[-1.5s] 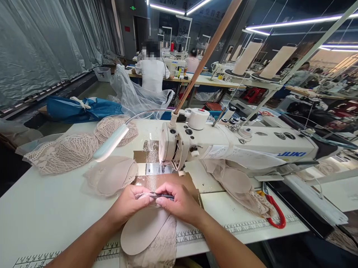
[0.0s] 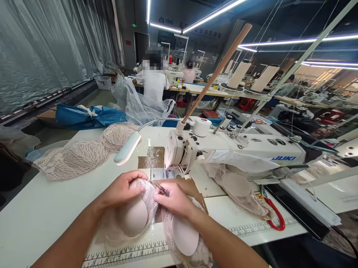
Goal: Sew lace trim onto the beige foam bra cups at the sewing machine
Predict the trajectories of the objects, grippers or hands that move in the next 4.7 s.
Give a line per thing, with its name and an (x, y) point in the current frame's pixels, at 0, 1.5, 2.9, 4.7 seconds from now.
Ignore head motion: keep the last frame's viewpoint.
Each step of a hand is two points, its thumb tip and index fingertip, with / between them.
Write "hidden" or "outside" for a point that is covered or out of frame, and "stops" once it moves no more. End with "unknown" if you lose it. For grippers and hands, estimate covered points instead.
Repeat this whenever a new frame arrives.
beige foam bra cup with lace: (133, 215) (140, 215) (139, 229) hidden
small black thread snips: (162, 190) (168, 182) (181, 192) (236, 191)
left hand: (145, 187)/(147, 183) (155, 186)/(152, 194) (152, 202)/(151, 202) (151, 205)/(157, 193)
right hand: (156, 198)/(160, 200) (164, 186)/(158, 182) (174, 198)/(174, 191) (231, 191)/(230, 192)

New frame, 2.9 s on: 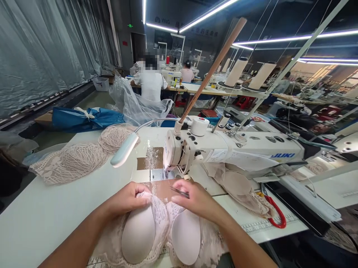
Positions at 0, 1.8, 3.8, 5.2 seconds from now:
small black thread snips: (180, 193) (230, 187) (186, 240) (220, 192)
left hand: (152, 203)/(150, 204) (151, 207)/(157, 195) unknown
right hand: (174, 199)/(174, 191) (232, 190)/(230, 191) (183, 235)/(167, 222) (171, 258)/(165, 225)

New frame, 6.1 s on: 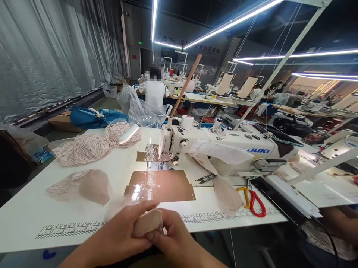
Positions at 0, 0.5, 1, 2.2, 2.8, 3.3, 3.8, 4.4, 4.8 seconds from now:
beige foam bra cup with lace: (147, 223) (154, 245) (152, 239) (149, 214) (143, 231) (150, 230) (156, 225) (144, 194) (136, 169)
left hand: (145, 228)/(151, 206) (142, 244)/(152, 225) (142, 219)/(139, 239) (150, 233)/(152, 219) (144, 242)/(150, 232) (146, 227)/(147, 234) (154, 222)/(151, 230) (133, 177)/(133, 181) (154, 169)/(150, 176)
right hand: (151, 227)/(153, 230) (157, 229)/(162, 229) (158, 230)/(154, 209) (163, 213)/(161, 216) (151, 227)/(155, 234) (151, 228)/(157, 231) (155, 217)/(154, 224) (173, 187)/(171, 189) (174, 176)/(170, 179)

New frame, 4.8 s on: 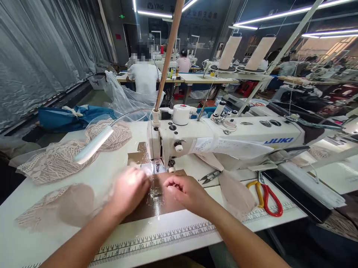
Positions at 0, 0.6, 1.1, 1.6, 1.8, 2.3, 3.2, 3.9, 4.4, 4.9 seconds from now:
beige foam bra cup with lace: (116, 191) (137, 195) (137, 181) (138, 185) (138, 181) (137, 180) (120, 178) (70, 204) stops
beige foam bra cup with lace: (59, 206) (59, 206) (59, 206) (59, 206) (59, 206) (59, 206) (59, 206) (41, 250) (134, 234) (175, 237)
left hand: (145, 179)/(141, 188) (154, 185)/(159, 182) (152, 178)/(158, 174) (130, 238)/(135, 235) (148, 187)/(154, 188) (152, 177)/(158, 175) (132, 185)/(134, 170) outside (103, 233)/(111, 222) (98, 259)/(105, 209)
right hand: (170, 187)/(165, 190) (165, 186)/(160, 187) (166, 182)/(158, 178) (167, 179)/(158, 180) (166, 182)/(158, 182) (168, 186)/(158, 182) (165, 181)/(156, 177) outside/(113, 227) (139, 236)/(130, 230) outside

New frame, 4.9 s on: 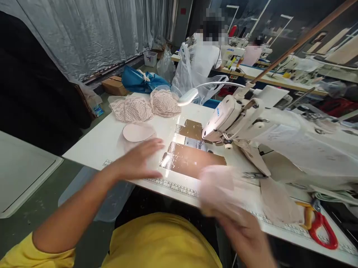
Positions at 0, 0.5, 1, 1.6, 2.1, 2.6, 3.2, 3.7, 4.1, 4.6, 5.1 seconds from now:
beige foam bra cup with lace: (221, 192) (185, 181) (196, 197) (196, 186) (198, 186) (203, 180) (190, 197) (190, 194) (199, 195) (198, 183) (190, 163)
left hand: (160, 176)/(165, 150) (178, 184)/(185, 177) (180, 194)/(185, 190) (191, 184)/(185, 166) (182, 176)/(188, 171) (178, 196)/(175, 191) (195, 194)/(187, 194) (202, 179)/(194, 187) (204, 178)/(200, 184) (195, 156)/(187, 164) unknown
right hand: (202, 210)/(201, 217) (205, 182)/(204, 181) (201, 186)/(198, 190) (211, 178)/(213, 183) (224, 182)/(214, 184) (215, 181)/(212, 178) (199, 183)/(201, 192) (200, 178)/(202, 186) (203, 174)/(202, 178) (215, 165)/(209, 167) (218, 160)/(211, 159)

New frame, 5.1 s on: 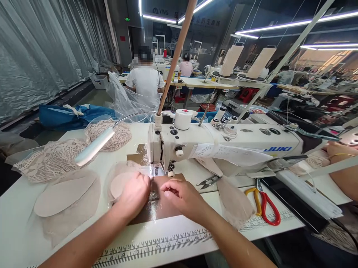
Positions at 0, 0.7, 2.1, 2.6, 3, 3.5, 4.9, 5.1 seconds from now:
beige foam bra cup with lace: (140, 211) (135, 184) (134, 180) (142, 219) (142, 215) (134, 202) (131, 197) (130, 197)
right hand: (168, 192)/(161, 194) (161, 187)/(155, 185) (164, 186)/(155, 183) (163, 190)/(154, 185) (164, 187)/(157, 183) (164, 185)/(159, 184) (170, 204)/(160, 203) (172, 203)/(161, 201)

